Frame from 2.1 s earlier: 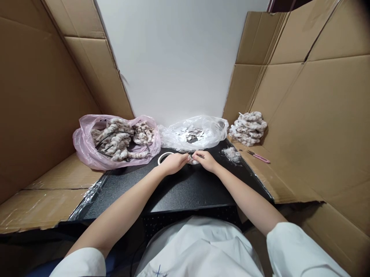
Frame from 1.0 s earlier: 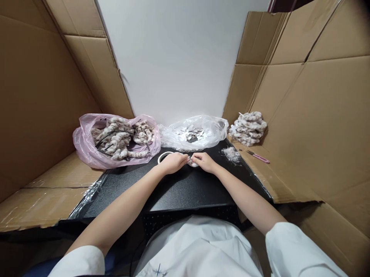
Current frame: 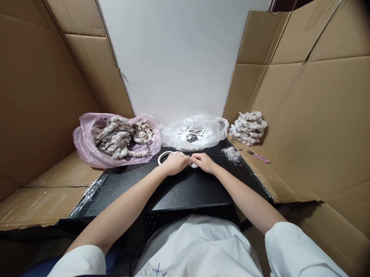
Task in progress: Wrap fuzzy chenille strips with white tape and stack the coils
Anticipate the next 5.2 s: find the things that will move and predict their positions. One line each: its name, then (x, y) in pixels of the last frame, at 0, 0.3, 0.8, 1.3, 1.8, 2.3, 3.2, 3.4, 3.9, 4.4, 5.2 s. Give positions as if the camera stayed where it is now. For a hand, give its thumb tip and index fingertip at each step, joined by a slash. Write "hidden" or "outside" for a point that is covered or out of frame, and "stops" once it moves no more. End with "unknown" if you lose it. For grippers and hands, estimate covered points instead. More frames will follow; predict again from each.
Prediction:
right hand: (190, 159)/(191, 165) (190, 157)/(192, 163) (192, 155)/(199, 161) (193, 153)/(197, 160) (191, 156)/(193, 162) (190, 158)/(193, 164) (189, 159)/(191, 165) (189, 161)/(190, 166) (192, 155)/(196, 161) (191, 157)/(194, 162) (190, 158)/(192, 164)

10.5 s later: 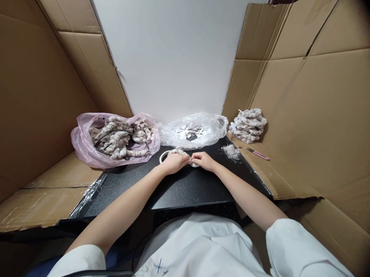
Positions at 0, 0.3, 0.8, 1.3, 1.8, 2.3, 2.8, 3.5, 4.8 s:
fuzzy white and brown chenille strip: (186, 154) (185, 154) (184, 154) (183, 152) (173, 153) (165, 148) (168, 150) (188, 146) (188, 151)
left hand: (190, 161)/(186, 164) (190, 161)/(187, 164) (191, 161)/(189, 165) (176, 141)/(172, 149) (151, 128)/(150, 141) (123, 122)/(125, 135) (131, 123)/(131, 135) unknown
right hand: (191, 161)/(193, 164) (189, 161)/(193, 164) (190, 163)/(193, 162) (191, 158)/(195, 159) (192, 164)/(192, 161) (192, 153)/(191, 155) (195, 154)/(197, 152) (197, 145)/(198, 143) (189, 156)/(188, 154)

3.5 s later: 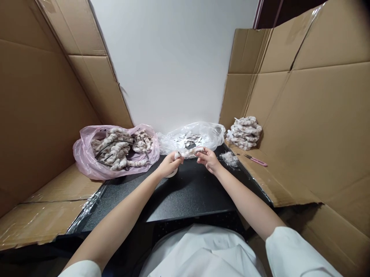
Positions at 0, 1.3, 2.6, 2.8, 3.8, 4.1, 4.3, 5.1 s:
right hand: (196, 154)/(197, 151) (188, 165)/(188, 163) (187, 166)/(189, 164) (186, 166)/(187, 160) (188, 163)/(188, 162) (188, 164)/(187, 158) (189, 162)/(190, 159) (190, 162)/(191, 161)

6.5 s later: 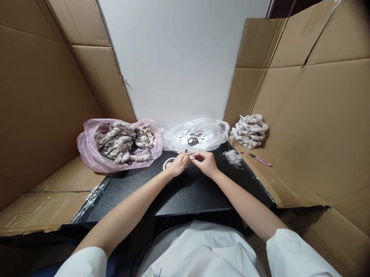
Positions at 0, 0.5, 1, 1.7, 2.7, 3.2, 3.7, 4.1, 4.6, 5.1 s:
fuzzy white and brown chenille strip: (189, 158) (190, 157) (190, 157) (188, 158) (190, 157) (190, 156) (187, 152) (182, 163) (177, 162) (177, 162)
right hand: (192, 159)/(190, 158) (193, 159)/(190, 159) (193, 160)/(192, 155) (191, 160)/(190, 158) (192, 160)/(192, 160) (195, 157)/(198, 156) (204, 148)/(209, 150) (200, 153)/(204, 153) (196, 157)/(197, 154) (194, 159)/(196, 156)

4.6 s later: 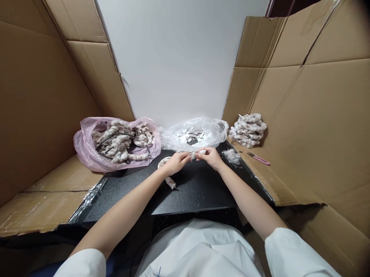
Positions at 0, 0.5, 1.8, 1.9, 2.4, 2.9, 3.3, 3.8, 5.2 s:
right hand: (195, 156)/(196, 153) (193, 157)/(195, 155) (192, 158)/(193, 155) (192, 159)/(192, 156) (191, 160)/(191, 159) (191, 158)/(192, 153) (189, 158)/(191, 157) (190, 158)/(190, 156) (212, 137)/(212, 149)

